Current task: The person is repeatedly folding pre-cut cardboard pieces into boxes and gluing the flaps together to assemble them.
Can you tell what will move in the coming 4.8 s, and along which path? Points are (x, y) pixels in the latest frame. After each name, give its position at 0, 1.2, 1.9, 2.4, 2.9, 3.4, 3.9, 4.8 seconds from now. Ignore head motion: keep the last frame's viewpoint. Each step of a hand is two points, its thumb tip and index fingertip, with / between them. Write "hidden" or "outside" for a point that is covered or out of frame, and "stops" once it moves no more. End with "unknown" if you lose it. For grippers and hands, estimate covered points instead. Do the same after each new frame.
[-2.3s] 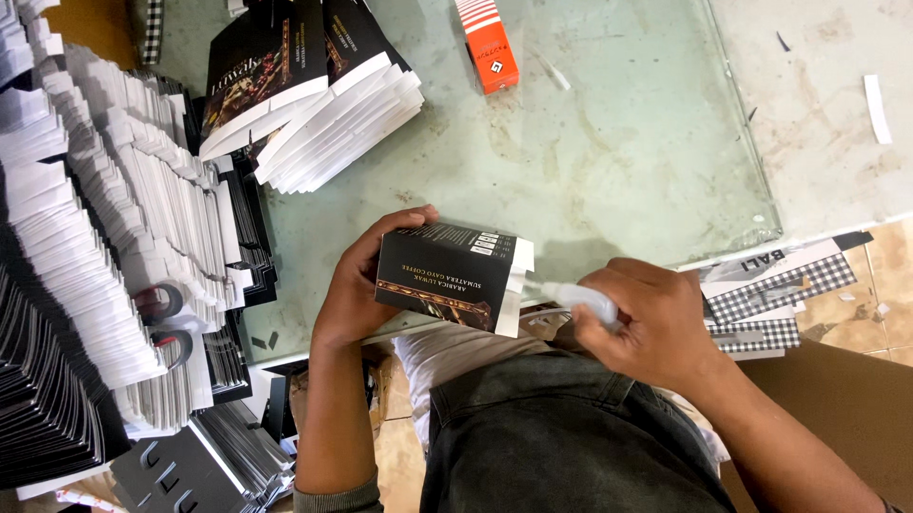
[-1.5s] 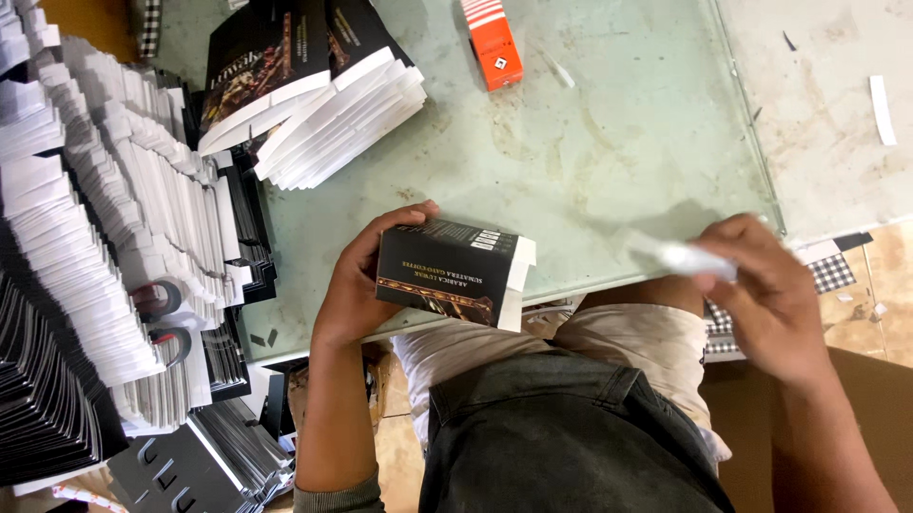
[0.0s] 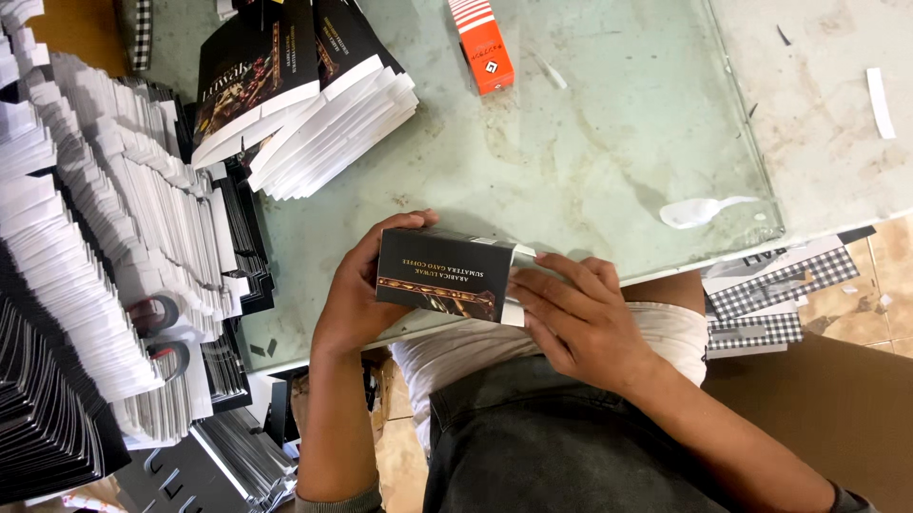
black Luwak coffee box: (449, 276) (448, 277) (450, 261) (453, 263) (446, 259) (444, 257) (444, 255) (439, 247)
small white glue bottle: (692, 212) (692, 212) (692, 212) (637, 260) (594, 252) (578, 251) (563, 310) (699, 184)
left hand: (435, 293)/(419, 223) (433, 294)/(424, 221) (369, 289)/(407, 231) (435, 312)/(416, 197) (430, 317)/(397, 183) (429, 313)/(397, 181) (429, 313)/(395, 180) (436, 305)/(385, 179)
right hand: (520, 311)/(508, 295) (559, 335)/(519, 297) (686, 259)/(754, 205) (640, 282)/(626, 253) (587, 250)/(592, 255) (565, 249)/(577, 255) (556, 309)/(559, 320) (681, 205)/(705, 193)

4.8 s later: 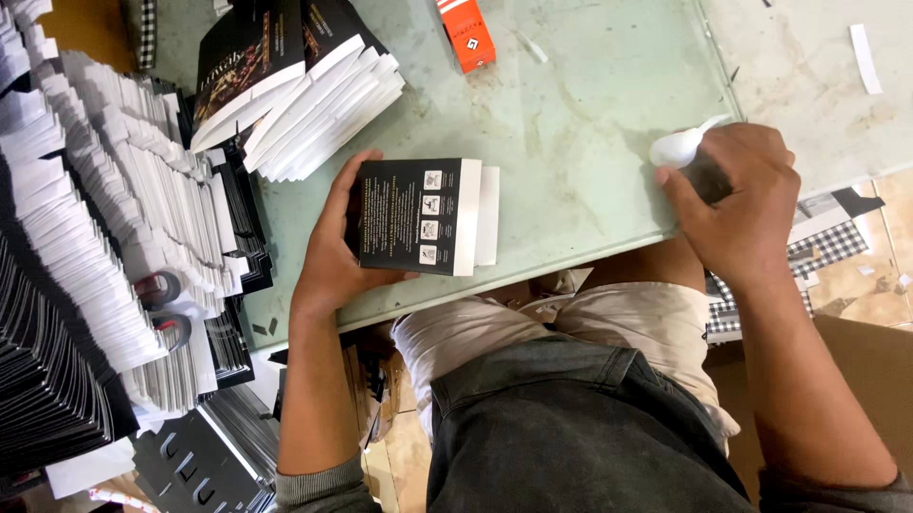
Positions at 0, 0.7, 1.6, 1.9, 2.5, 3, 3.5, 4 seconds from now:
black Luwak coffee box: (424, 217) (433, 221) (428, 183) stops
left hand: (423, 273)/(370, 152) (431, 282)/(383, 155) (391, 246)/(349, 205) (481, 293)/(461, 249) (477, 296)/(448, 249) (473, 298)/(443, 258) (481, 295)/(439, 251) (483, 303)/(442, 252)
right hand: (662, 169)/(685, 155) (491, 240)/(497, 236) (473, 253)/(476, 238) (468, 257)/(475, 245) (469, 260)/(480, 244) (467, 257)/(491, 222) (480, 244)/(500, 205) (482, 243)/(499, 208)

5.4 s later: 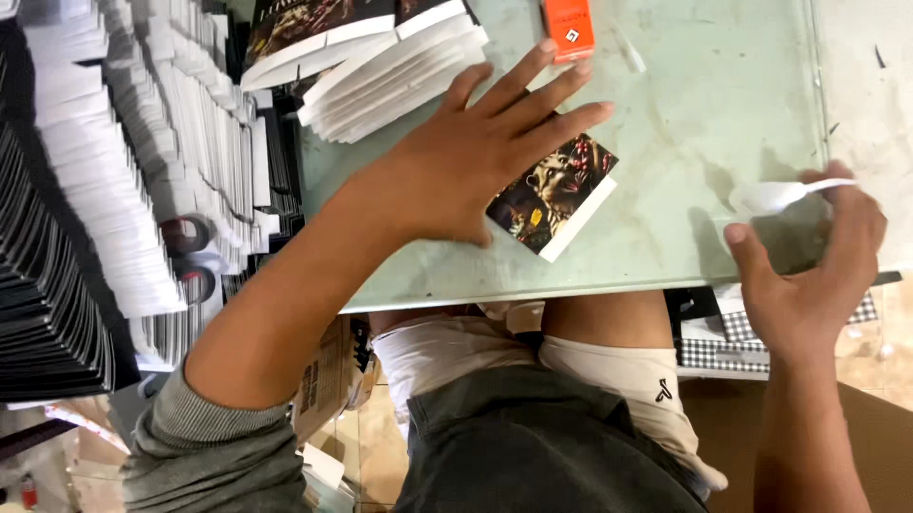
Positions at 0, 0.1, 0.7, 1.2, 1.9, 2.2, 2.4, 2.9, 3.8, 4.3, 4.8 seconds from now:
black Luwak coffee box: (549, 188) (547, 189) (495, 211) (495, 212) (494, 212) (494, 212) (494, 214) (494, 213) (491, 211) (510, 226) (511, 222)
small white glue bottle: (767, 197) (765, 198) (640, 233) (620, 200) (597, 275) (603, 223) (624, 206) (597, 280) (761, 194) stops
left hand: (473, 241)/(594, 115) (509, 231)/(571, 122) (482, 278)/(500, 143) (487, 277)/(501, 145) (484, 275)/(500, 147) (484, 275)/(500, 147) (483, 276)/(499, 148) (481, 277)/(499, 148) (483, 278)/(496, 147) (511, 294)/(524, 162) (495, 286)/(531, 157)
right hand: (734, 222)/(805, 184) (746, 211)/(762, 232) (639, 239)/(634, 224) (619, 203)/(629, 208) (586, 276)/(602, 286) (597, 226)/(603, 238) (623, 211)/(630, 226) (587, 282)/(617, 294) (783, 222)/(825, 211) (570, 261)/(565, 240) (542, 268)/(545, 240)

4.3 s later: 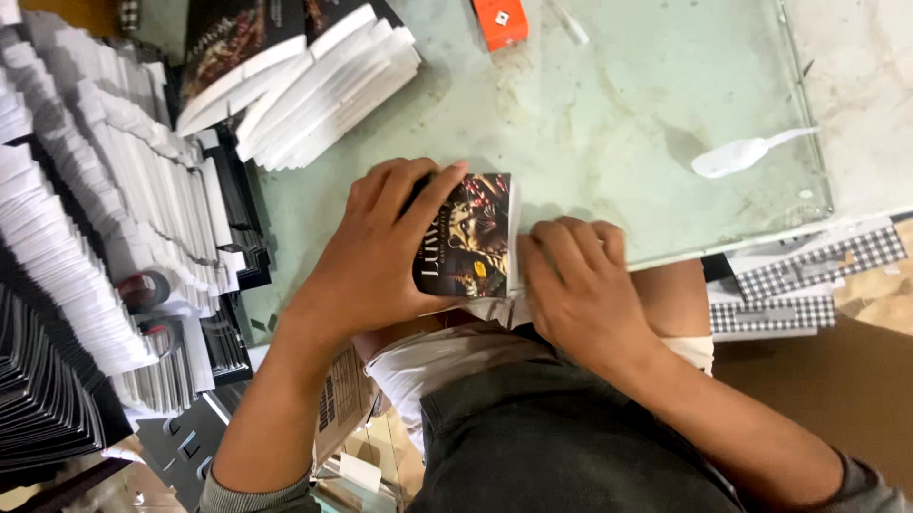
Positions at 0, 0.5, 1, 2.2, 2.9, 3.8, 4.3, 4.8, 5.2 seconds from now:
black Luwak coffee box: (464, 235) (464, 232) (451, 176) (464, 163) (467, 167) (466, 146) outside outside outside
left hand: (478, 304)/(462, 169) (461, 298)/(471, 162) (457, 304)/(442, 269) (481, 298)/(467, 245) (491, 301)/(462, 245) (409, 276)/(363, 244) (402, 281)/(383, 251) stops
right hand: (532, 261)/(524, 241) (506, 272)/(504, 243) (487, 261)/(492, 228) (505, 249)/(506, 218) (487, 250)/(499, 225) (477, 226)/(488, 106) unknown

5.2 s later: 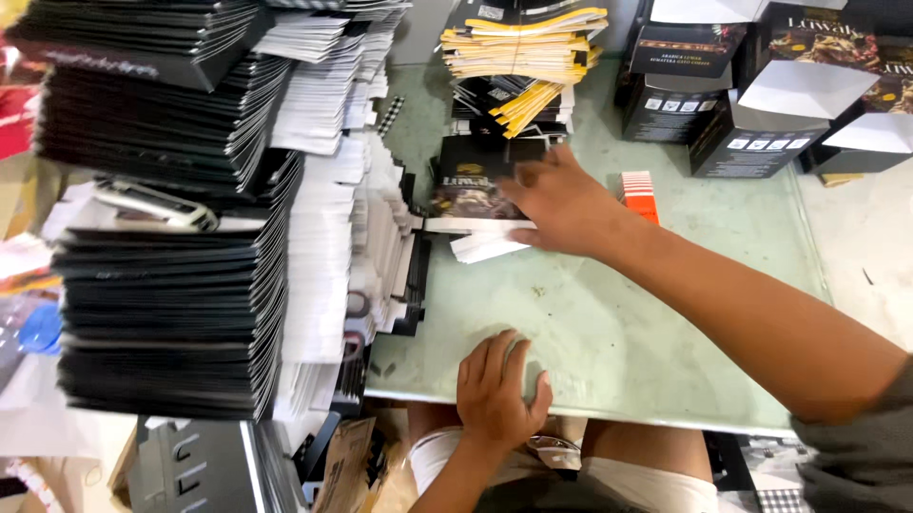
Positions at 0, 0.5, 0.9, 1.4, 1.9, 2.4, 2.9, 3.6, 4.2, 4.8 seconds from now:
black Luwak coffee box: (478, 185) (485, 325) (542, 346) (583, 357) (611, 375) (626, 399) (602, 383) (658, 369) (653, 365) (661, 359)
left hand: (543, 370)/(529, 342) (475, 345)/(461, 329) (518, 368)/(475, 325) (536, 341)/(511, 381) (616, 398)/(542, 313) (622, 430)/(603, 405) (605, 406)/(578, 391) (631, 364)/(599, 286) (630, 353)/(624, 324) (641, 361)/(621, 308)
right hand: (513, 238)/(504, 183) (599, 385)/(607, 327) (568, 389)/(595, 302) (642, 358)/(667, 399) (673, 420)/(673, 317) (662, 428)/(651, 402) (661, 388)/(691, 361) (659, 407)/(728, 308) (666, 395)/(672, 350) (729, 323)/(726, 324)

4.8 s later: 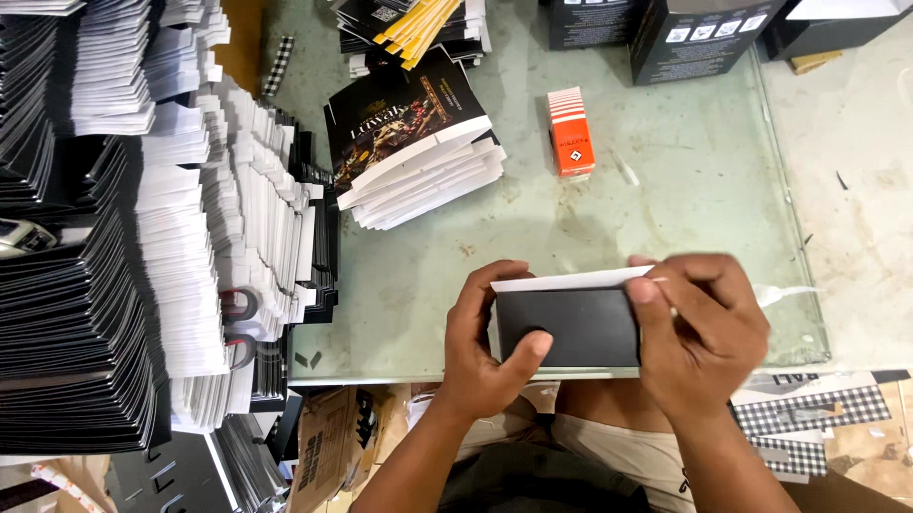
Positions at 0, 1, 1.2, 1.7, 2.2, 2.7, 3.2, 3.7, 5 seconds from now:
black Luwak coffee box: (571, 322) (595, 335) (599, 333) (558, 340) (560, 323) (564, 334) (590, 375) (596, 435) (569, 410)
thin white cardboard sliver: hidden (691, 271) (697, 281) (663, 231) (663, 231) hidden hidden hidden hidden
left hand: (540, 333)/(523, 270) (611, 378)/(569, 296) (615, 380)/(576, 302) (570, 391)/(533, 273) (509, 329)/(515, 289) (567, 409)/(523, 334) (581, 465)/(509, 314) outside/(532, 364) (527, 497)/(556, 407)
right hand: (643, 273)/(640, 273) (690, 262)/(681, 259) (698, 268)/(688, 267) (666, 319)/(779, 238) (590, 354)/(596, 307) (584, 376)/(634, 319) (604, 420)/(599, 358) (631, 494)/(623, 413) (631, 472)/(609, 444)

